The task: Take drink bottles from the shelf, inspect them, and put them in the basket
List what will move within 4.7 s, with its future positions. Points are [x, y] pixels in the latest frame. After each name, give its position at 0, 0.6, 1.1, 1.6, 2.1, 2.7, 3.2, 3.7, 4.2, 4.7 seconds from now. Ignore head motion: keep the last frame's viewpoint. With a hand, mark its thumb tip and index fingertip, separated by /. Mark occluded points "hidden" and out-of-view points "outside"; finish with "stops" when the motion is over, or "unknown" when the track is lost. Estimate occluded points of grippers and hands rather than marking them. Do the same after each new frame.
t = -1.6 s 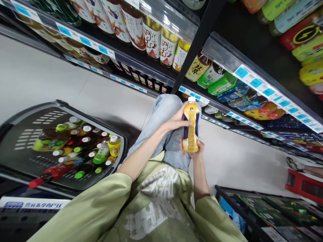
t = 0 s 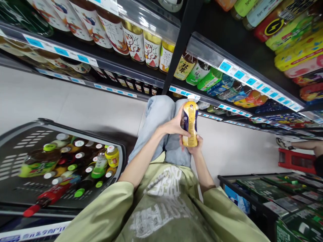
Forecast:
yellow milk tea bottle with navy label: [190, 123] [182, 118] [176, 118] [178, 118] [178, 118] [172, 118] [172, 118] [174, 118] [176, 119] [178, 118]
left hand: [192, 137]/[189, 101] [192, 122]/[187, 109] [171, 101]/[184, 109] [170, 101]/[185, 111] [171, 101]/[184, 111] [164, 102]/[182, 103] [167, 101]/[183, 107] [168, 104]/[185, 110] [170, 104]/[185, 110] [183, 112]/[184, 110]
right hand: [195, 134]/[184, 132] [172, 132]/[183, 124] [167, 137]/[182, 127] [168, 136]/[184, 126] [168, 136]/[183, 126] [162, 140]/[180, 128] [167, 138]/[180, 128] [168, 138]/[178, 129] [170, 138]/[178, 129] [171, 137]/[180, 128]

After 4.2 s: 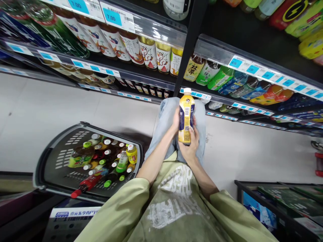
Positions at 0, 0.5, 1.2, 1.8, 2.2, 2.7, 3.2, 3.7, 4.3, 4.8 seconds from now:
yellow milk tea bottle with navy label: [186, 118] [188, 117] [189, 117] [188, 117] [188, 119] [186, 120] [186, 119] [167, 131] [154, 158] [104, 157]
left hand: [180, 105]/[195, 109] [192, 111]/[194, 109] [191, 118]/[192, 109] [192, 119]/[192, 108] [188, 109]/[195, 111] [177, 103]/[190, 112] [187, 108]/[190, 111] [149, 118]/[158, 117] [126, 149]/[123, 156] [74, 158]/[66, 168]
right hand: [181, 137]/[188, 128] [182, 136]/[191, 127] [182, 135]/[191, 127] [180, 135]/[193, 127] [182, 136]/[193, 131] [186, 138]/[185, 134] [183, 136]/[191, 133] [173, 149]/[184, 136] [167, 160]/[167, 146] [170, 149]/[167, 148]

